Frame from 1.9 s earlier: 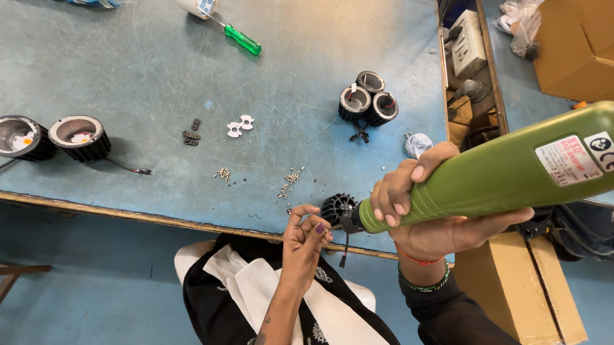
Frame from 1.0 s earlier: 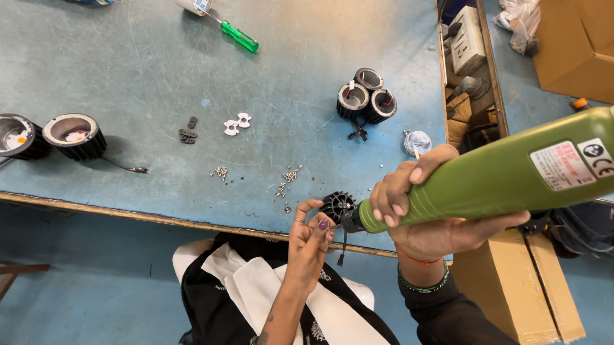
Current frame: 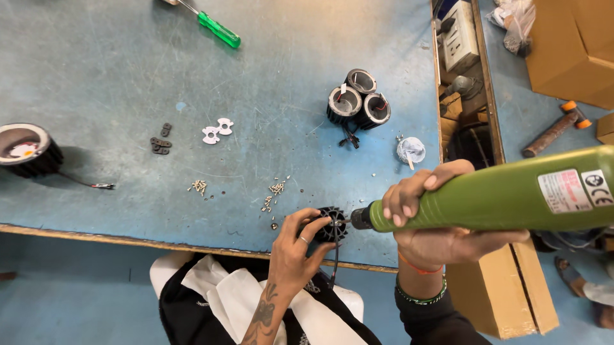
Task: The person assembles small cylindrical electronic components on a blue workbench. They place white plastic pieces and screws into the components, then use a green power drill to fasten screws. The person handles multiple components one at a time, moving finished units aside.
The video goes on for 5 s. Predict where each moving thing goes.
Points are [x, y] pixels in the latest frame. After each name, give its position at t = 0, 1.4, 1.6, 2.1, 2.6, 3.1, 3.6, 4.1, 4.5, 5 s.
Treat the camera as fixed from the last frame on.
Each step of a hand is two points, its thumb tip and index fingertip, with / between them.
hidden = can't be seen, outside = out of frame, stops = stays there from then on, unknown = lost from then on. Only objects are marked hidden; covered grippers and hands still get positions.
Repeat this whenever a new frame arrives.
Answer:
green power drill: [494, 196] [474, 182] [464, 177] [467, 176] [470, 173] [478, 209] [479, 197] [478, 180] [487, 184] [483, 188]
left hand: [335, 246]/[328, 216] [338, 241]/[327, 211] [339, 240]/[325, 207] [339, 239]/[324, 203] [340, 239]/[333, 216] [343, 239]/[332, 213] [337, 226]/[338, 215] [338, 227]/[339, 206] [333, 223]/[340, 209] [334, 247]/[335, 216]
right hand: [541, 244]/[434, 194] [491, 228]/[408, 177] [487, 225]/[397, 175] [493, 220]/[394, 183] [527, 203]/[411, 179] [522, 258]/[429, 202] [541, 242]/[443, 190] [524, 224]/[420, 181] [527, 230]/[423, 182] [519, 234]/[419, 183]

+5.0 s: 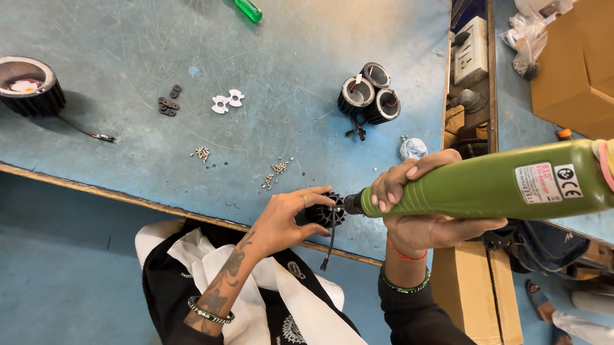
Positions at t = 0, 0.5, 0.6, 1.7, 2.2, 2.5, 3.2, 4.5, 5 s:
green power drill: [485, 187] [477, 191] [473, 187] [549, 188] [531, 193] [506, 185] [489, 183] [503, 185] [474, 185]
black finned cylindrical lamp housing: [325, 210] [325, 209] [324, 210] [339, 199] [342, 208] stops
left hand: [327, 233]/[331, 203] [329, 228]/[330, 201] [329, 227]/[330, 201] [335, 213]/[339, 207] [343, 220]/[343, 205] [346, 226]/[341, 202] [347, 228]/[344, 188] [350, 228]/[347, 200] [349, 226]/[340, 186]
right hand: [513, 234]/[422, 177] [496, 238]/[406, 178] [502, 232]/[405, 177] outside/[613, 187] outside/[597, 195] [601, 185]/[561, 155] [576, 216]/[504, 162] [613, 228]/[504, 172] [573, 227]/[465, 173]

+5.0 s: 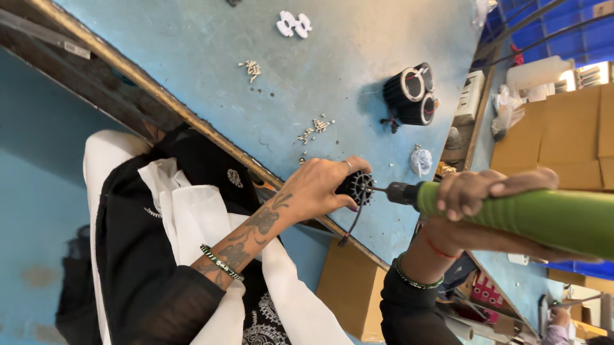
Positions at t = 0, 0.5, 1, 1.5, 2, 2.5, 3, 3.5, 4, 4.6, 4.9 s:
green power drill: [508, 211] [512, 207] [539, 202] [522, 207] [510, 212] [550, 209] [552, 111] stops
black finned cylindrical lamp housing: [355, 188] [352, 186] [345, 183] [341, 186] [344, 186] [341, 186] [344, 183] [282, 108] [244, 30] outside outside
left hand: [357, 209]/[364, 169] [354, 209]/[360, 159] [347, 206]/[355, 168] [338, 208]/[356, 181] [342, 208]/[363, 157] [337, 207]/[362, 158] [340, 190]/[343, 148] [234, 88]/[267, 95] [179, 87]/[212, 86] [97, 124]/[125, 120] [95, 125]/[120, 122]
right hand: [571, 268]/[504, 198] [555, 251]/[480, 185] [574, 255]/[490, 194] [541, 258]/[472, 189] [522, 255]/[449, 189] [570, 258]/[515, 191] [533, 250]/[575, 235] [280, 147]/[319, 69] [215, 61]/outside outside outside

